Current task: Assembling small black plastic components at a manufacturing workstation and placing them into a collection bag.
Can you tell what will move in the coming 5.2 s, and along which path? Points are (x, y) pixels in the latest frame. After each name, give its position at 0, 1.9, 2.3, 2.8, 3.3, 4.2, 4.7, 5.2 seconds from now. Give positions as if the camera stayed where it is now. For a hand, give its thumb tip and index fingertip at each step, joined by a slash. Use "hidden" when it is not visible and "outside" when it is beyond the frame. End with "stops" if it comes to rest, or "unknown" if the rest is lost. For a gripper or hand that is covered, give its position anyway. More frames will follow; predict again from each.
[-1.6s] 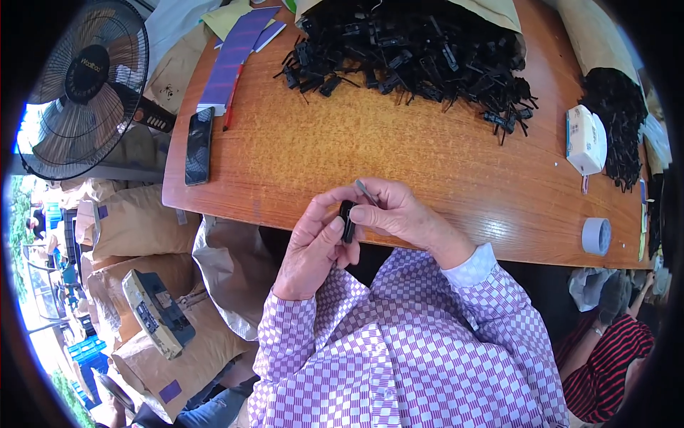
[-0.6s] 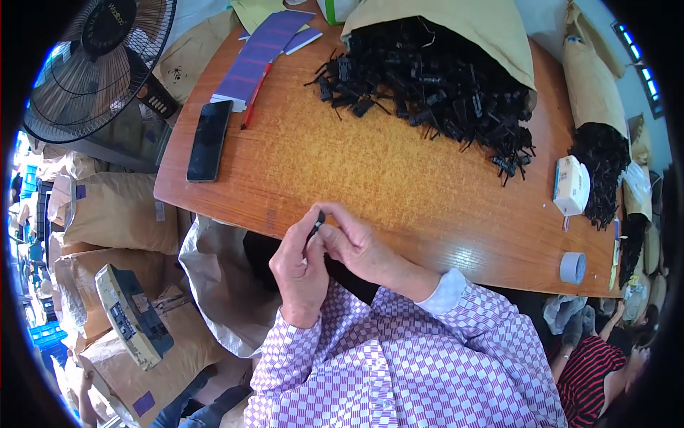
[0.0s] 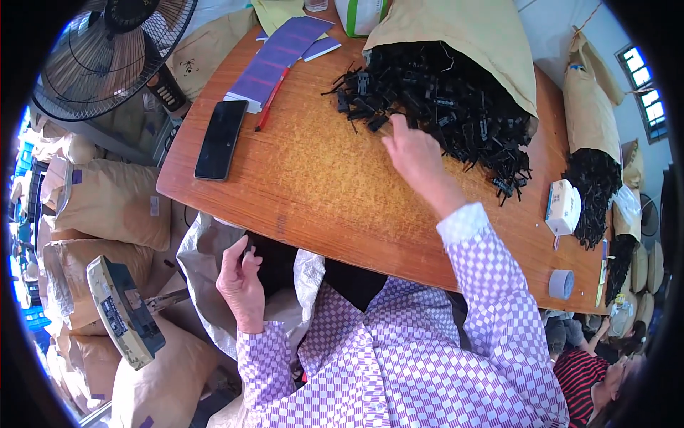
small metal blade tool: hidden (345, 237) (329, 247) (339, 253) (352, 248) (371, 230) (339, 240) hidden
small black plastic component: (378, 122) (330, 252) (319, 247) (330, 251) (339, 252) (352, 248) (336, 237) (313, 247)
left hand: (250, 254)/(247, 240) (334, 261)/(325, 226) (332, 256)/(321, 238) (341, 262)/(332, 241) (349, 253)/(340, 237) (359, 261)/(356, 229) (337, 250)/(335, 223) (303, 255)/(305, 230)
right hand: (384, 145)/(392, 133) (341, 244)/(344, 259) (334, 249)/(335, 251) (345, 257)/(342, 256) (359, 247)/(351, 244) (356, 247)/(351, 243) (345, 238)/(329, 232) (342, 230)/(337, 211)

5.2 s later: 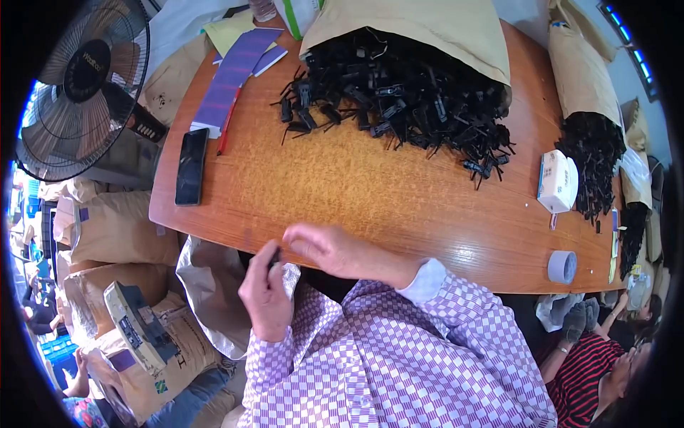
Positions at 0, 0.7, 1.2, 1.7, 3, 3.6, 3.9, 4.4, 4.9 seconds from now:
small metal blade tool: hidden hidden hidden (304, 227) hidden hidden (330, 273) hidden hidden
white woven collection sack: (219, 291) (219, 291) (219, 291) (219, 291) (219, 291) (219, 291) (219, 291) (219, 291) (244, 283)
small black plastic component: hidden (327, 180) (297, 223) (300, 226) (344, 261) (321, 269) (322, 275) (322, 279) hidden
left hand: (268, 264)/(265, 242) (307, 226)/(305, 203) (293, 229)/(291, 208) (307, 236)/(296, 215) (332, 269)/(335, 244) (327, 279)/(318, 258) (328, 280)/(320, 266) (316, 290)/(302, 277) (219, 303)/(206, 289)
right hand: (296, 239)/(291, 221) (344, 201)/(348, 196) (317, 241)/(315, 232) (304, 231)/(298, 219) (343, 252)/(352, 242) (332, 267)/(335, 272) (331, 274)/(336, 279) (331, 280)/(328, 277) (310, 278)/(286, 269)

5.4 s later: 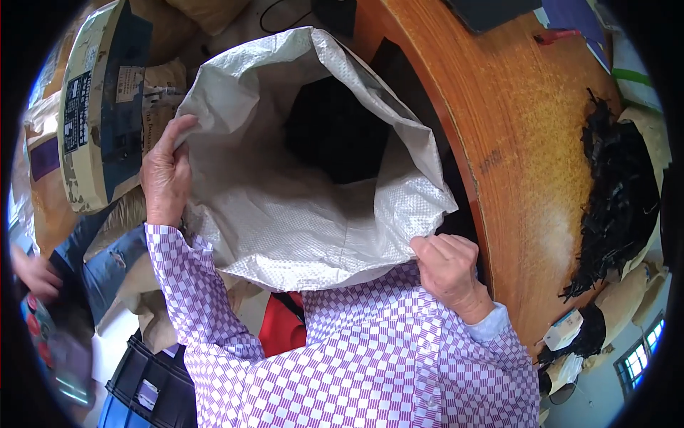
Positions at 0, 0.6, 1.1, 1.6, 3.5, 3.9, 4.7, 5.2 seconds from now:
left hand: (182, 145)/(193, 118) (173, 152)/(178, 129) (243, 165)/(255, 147) (336, 236)/(335, 226) (347, 166)/(338, 158) (408, 188)/(402, 186) (354, 169)/(338, 165) (335, 149)/(337, 142)
right hand: (424, 245)/(420, 244) (430, 266)/(424, 258) (426, 271)/(422, 264) (441, 258)/(439, 253) (480, 132)/(469, 107) (516, 137)/(506, 118) (490, 132)/(482, 105) (491, 116)/(488, 102)

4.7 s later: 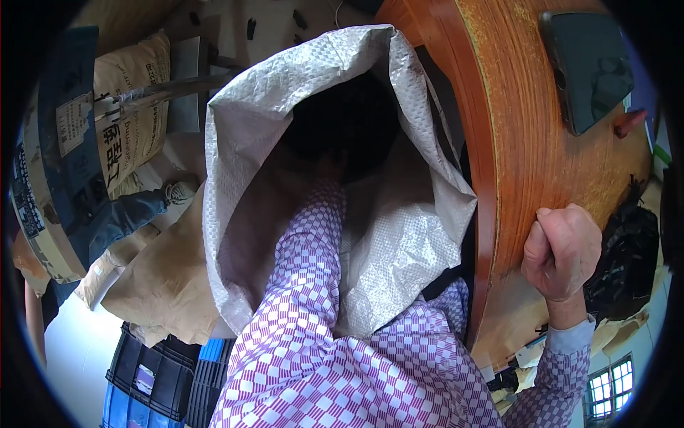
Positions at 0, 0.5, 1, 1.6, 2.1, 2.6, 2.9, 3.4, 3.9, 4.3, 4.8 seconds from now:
small metal blade tool: hidden hidden (485, 290) (496, 364) (499, 356) (501, 348) (511, 344) (517, 346) (523, 349) (514, 335) (518, 331)
small black plastic component: hidden hidden (402, 276) (468, 376) (482, 363) (502, 342) (509, 339) (520, 350) (509, 359) (504, 344) (520, 329)
left hand: (350, 155)/(332, 147) (332, 140)/(334, 130) (353, 276)/(428, 242) (469, 386)/(485, 351) (467, 380)/(502, 332) (491, 343)/(512, 342) (499, 338)/(519, 338) (512, 345)/(530, 349) (513, 366)/(528, 340) (498, 354)/(521, 337) (509, 333)/(531, 322)
right hand: (532, 221)/(541, 208) (540, 205)/(548, 204) (476, 302)/(455, 285) (481, 375)/(479, 368) (480, 371)/(485, 360) (501, 355)/(500, 342) (509, 349)/(506, 345) (519, 355)/(520, 345) (515, 358)/(514, 348) (508, 344)/(505, 331) (520, 338)/(524, 317)

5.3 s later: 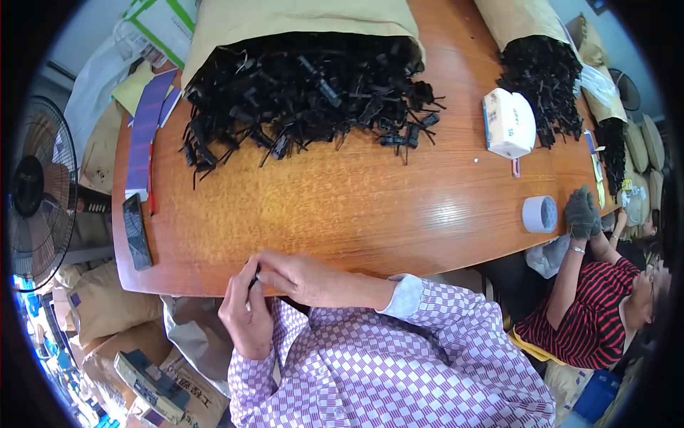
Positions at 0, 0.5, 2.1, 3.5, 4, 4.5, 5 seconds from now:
small metal blade tool: hidden hidden (286, 234) (284, 235) (317, 189) (351, 145) (381, 107)
small black plastic component: (393, 140) (388, 136) (281, 238) (280, 233) (258, 251) (217, 254) (184, 256)
left hand: (250, 283)/(245, 261) (209, 300)/(188, 277) (289, 242)/(280, 226) (284, 244)/(276, 217) (250, 255)/(248, 236) (218, 248)/(208, 222) (308, 232)/(298, 200)
right hand: (262, 278)/(254, 258) (395, 146)/(397, 128) (289, 240)/(291, 238) (287, 236)/(275, 230) (279, 249)/(275, 231) (405, 144)/(401, 128) (363, 119)/(363, 117)

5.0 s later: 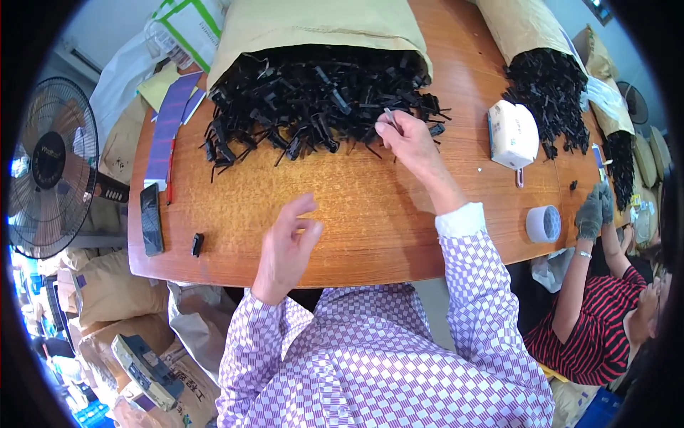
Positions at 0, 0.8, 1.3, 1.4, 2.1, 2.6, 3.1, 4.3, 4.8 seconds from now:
small metal blade tool: (390, 117) (329, 185) (288, 235) (289, 235) (310, 213) (298, 216) (279, 227) (313, 178) hidden
small black plastic component: (383, 122) (282, 228) (283, 235) (284, 236) (292, 237) (288, 232) (277, 228) (221, 234) (221, 234)
small black plastic component: hidden hidden hidden hidden hidden hidden hidden (308, 202) (283, 228)
left hand: (316, 228)/(309, 198) (296, 239)/(282, 210) (297, 243)/(281, 226) (296, 243)/(281, 228) (284, 239)/(291, 212) (292, 244)/(289, 216) (279, 238)/(275, 215) (324, 224)/(300, 179) (297, 239)/(283, 215)
right hand: (373, 127)/(373, 125) (293, 219)/(292, 218) (292, 239)/(295, 240) (293, 239)/(294, 242) (300, 230)/(296, 226) (291, 230)/(289, 229) (282, 224)/(272, 221) (308, 191)/(306, 187) (288, 217)/(290, 222)

